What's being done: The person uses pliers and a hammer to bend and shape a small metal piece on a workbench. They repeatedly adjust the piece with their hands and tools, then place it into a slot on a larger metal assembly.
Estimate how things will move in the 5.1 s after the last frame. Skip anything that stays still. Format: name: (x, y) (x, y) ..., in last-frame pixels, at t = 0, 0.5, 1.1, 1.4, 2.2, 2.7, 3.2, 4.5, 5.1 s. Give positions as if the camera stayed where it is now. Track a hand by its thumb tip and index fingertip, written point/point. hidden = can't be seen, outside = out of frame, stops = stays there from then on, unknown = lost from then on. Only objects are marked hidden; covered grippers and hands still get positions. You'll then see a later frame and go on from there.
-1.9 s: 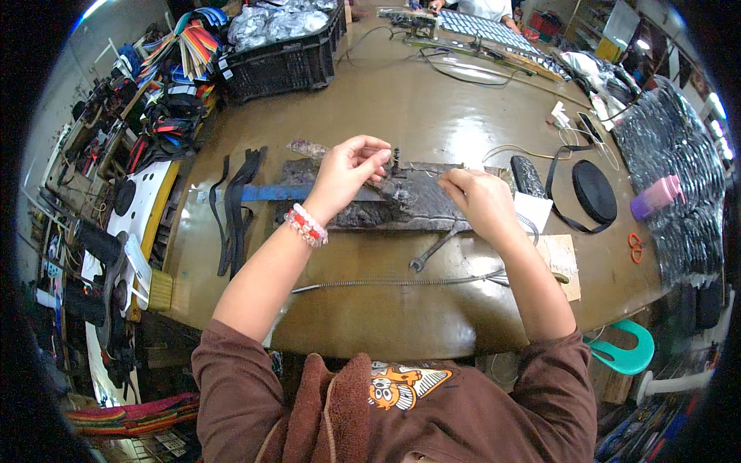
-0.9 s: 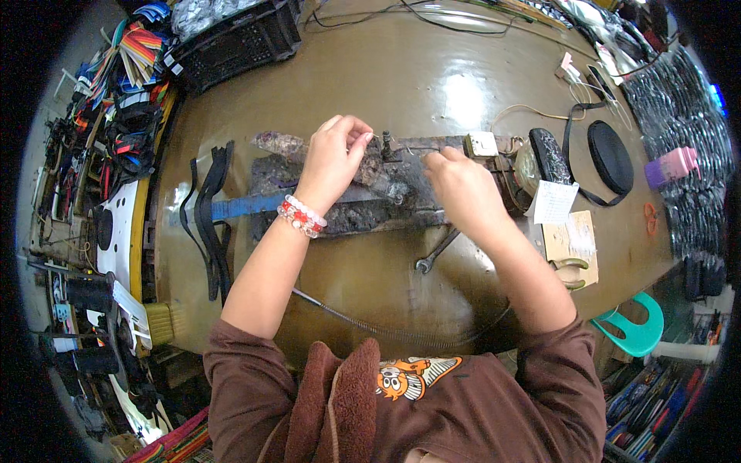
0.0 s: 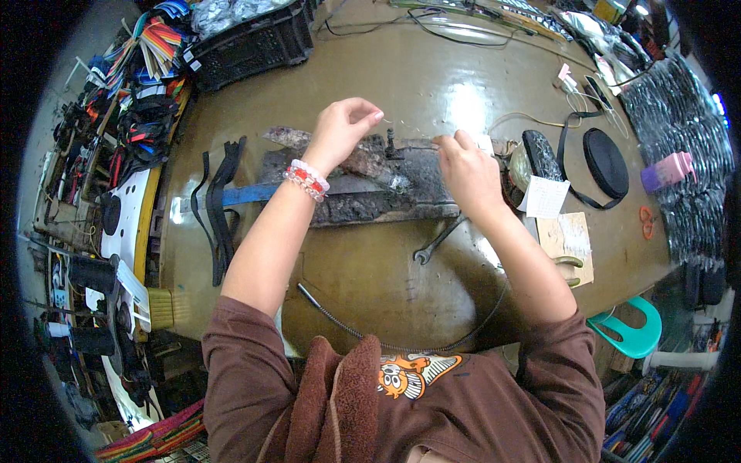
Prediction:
long coiled metal wire: (498, 306) (641, 308) (678, 181) (597, 238) (521, 212) (522, 211) (517, 222) (535, 221) (533, 221)
right hand: (446, 155)/(446, 146) (631, 316)/(591, 261) (657, 157)/(662, 152) (537, 205)/(539, 185) (423, 142)/(419, 138) (423, 151)/(421, 149) (423, 152)/(420, 145) (420, 160)/(414, 153) (412, 163)/(406, 156)

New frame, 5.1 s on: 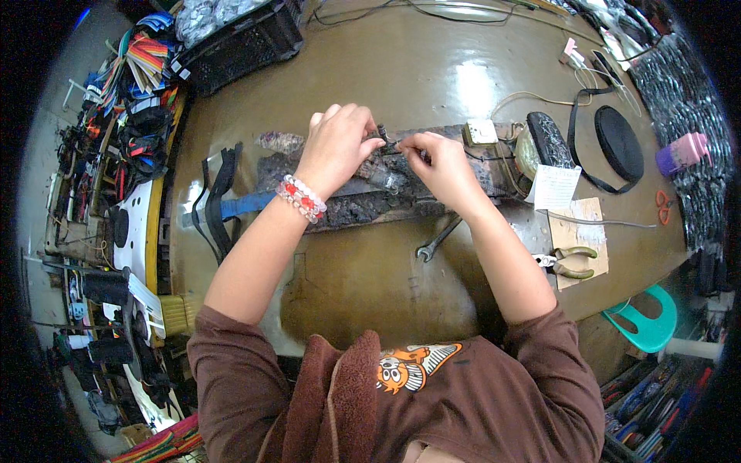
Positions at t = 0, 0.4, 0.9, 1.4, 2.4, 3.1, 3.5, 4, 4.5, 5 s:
left hand: (375, 142)/(365, 134) (359, 119)/(374, 111) (364, 127)/(370, 122) (362, 129)/(372, 124) (359, 134)/(367, 130) (361, 131)/(368, 123) (365, 136)/(370, 119) (374, 135)/(366, 133) (376, 138)/(370, 138) (368, 141)/(361, 141)
right hand: (410, 154)/(403, 147) (403, 144)/(398, 143) (402, 144)/(397, 145) (392, 151)/(390, 152) (409, 138)/(399, 134) (403, 141)/(395, 138) (405, 140)/(394, 135) (404, 144)/(396, 139) (400, 146)/(390, 140) (394, 154)/(386, 142)

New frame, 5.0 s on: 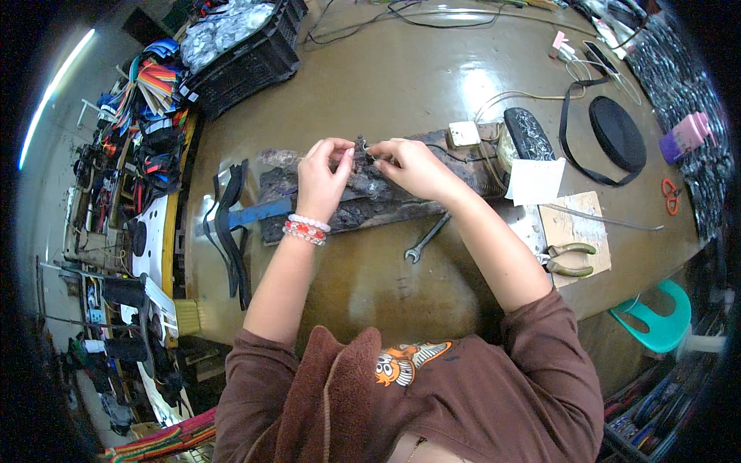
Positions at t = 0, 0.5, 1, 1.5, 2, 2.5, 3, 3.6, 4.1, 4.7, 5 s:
long coiled metal wire: (542, 204) (487, 234) (513, 240) (510, 248) (500, 238) (468, 206) (483, 200) (525, 193) (517, 198) (518, 204) (509, 247)
left hand: (355, 152)/(349, 153) (376, 149)/(367, 153) (375, 155)/(367, 151) (376, 150)/(370, 149) (372, 152)/(364, 153) (368, 145)/(365, 136) (368, 145)/(361, 134) (365, 138)/(365, 136) (370, 135)/(379, 126) (234, 462)/outside outside
right hand: (380, 162)/(373, 152) (371, 145)/(384, 140) (377, 142)/(385, 130) (377, 141)/(379, 131) (388, 157)/(389, 136) (402, 154)/(402, 145) (399, 158)/(397, 155) (395, 156)/(394, 151) (396, 155)/(394, 152) (402, 151)/(403, 146) (409, 145)/(411, 142)

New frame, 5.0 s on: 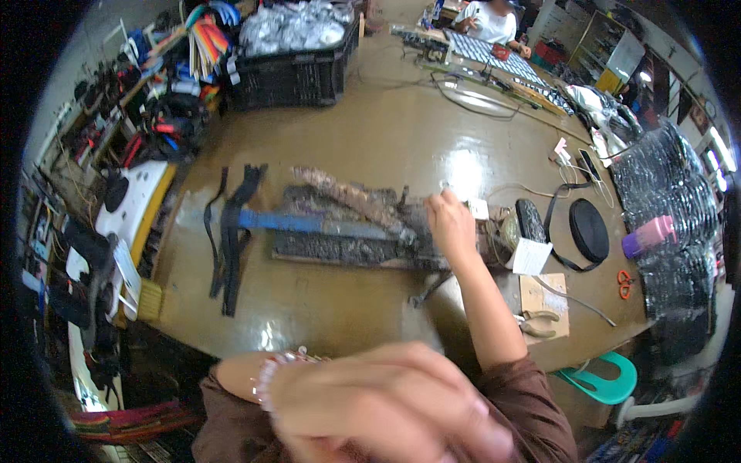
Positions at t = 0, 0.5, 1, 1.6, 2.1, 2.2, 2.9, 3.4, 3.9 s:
long coiled metal wire: (536, 279) (536, 279) (536, 279) (536, 279) (536, 279) (536, 279) (516, 261) stops
green-handled long-nose pliers: (528, 322) (528, 322) (528, 322) (520, 319) (475, 269) (458, 259) (438, 242) (442, 243) (435, 242)
left hand: outside/(448, 460) (293, 216)/(312, 204) (369, 260)/(369, 244) (335, 234)/(312, 211) (399, 176)/(399, 171) (424, 171)/(420, 168) (435, 195)/(425, 194) (439, 183)/(427, 183) (437, 180)/(428, 183)
right hand: (431, 205)/(431, 204) (426, 184)/(426, 183) (432, 183)/(434, 177) (524, 336)/(537, 318) (477, 291)/(463, 282) (453, 280)/(450, 279) (438, 272)/(438, 272) (441, 270)/(441, 267) (431, 263)/(431, 266)

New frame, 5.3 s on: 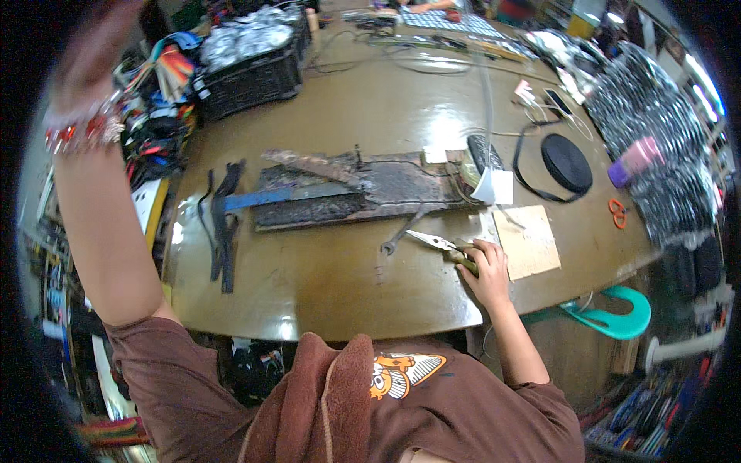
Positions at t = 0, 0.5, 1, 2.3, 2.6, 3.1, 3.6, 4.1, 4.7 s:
wooden-handled hammer: hidden hidden hidden hidden hidden hidden outside (393, 445) (389, 401)
short bent wire piece: hidden hidden hidden outside outside outside (324, 440) (385, 383) hidden
right hand: (461, 268)/(470, 254) (463, 259)/(468, 244) (308, 367)/(298, 367) outside outside outside/(295, 460) (283, 454)/(256, 394) (365, 436)/(343, 387) (393, 409)/(387, 406)

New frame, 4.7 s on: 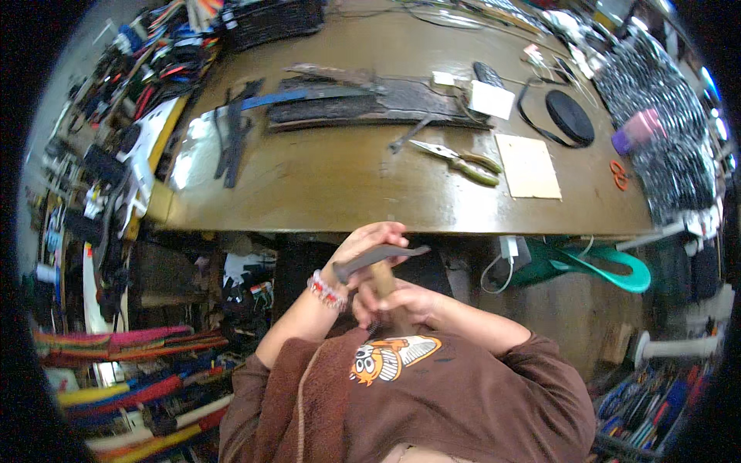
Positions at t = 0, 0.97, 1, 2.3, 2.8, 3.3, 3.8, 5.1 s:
green-handled long-nose pliers: (456, 159) (456, 159) (456, 159) (456, 159) (460, 164) (437, 235) (435, 255) (417, 223)
wooden-handled hammer: (383, 281) (458, 211) (459, 209) (511, 170) (510, 179) stops
short bent wire piece: hidden (425, 217) (425, 217) (415, 212) (375, 208) (369, 215) (360, 207) (346, 229)
left hand: (379, 226)/(394, 228) (421, 221)/(415, 219) (421, 220)/(415, 219) (402, 232)/(399, 229) (364, 229)/(365, 221) (360, 238)/(362, 230) (358, 232)/(360, 227) (338, 243)/(339, 235)
right hand: (385, 305)/(379, 307) (459, 239)/(457, 210) (459, 237)/(457, 207) (503, 184)/(504, 163) (458, 174)/(459, 182) (459, 229)/(419, 241) (426, 269)/(430, 258) (434, 249)/(428, 227)

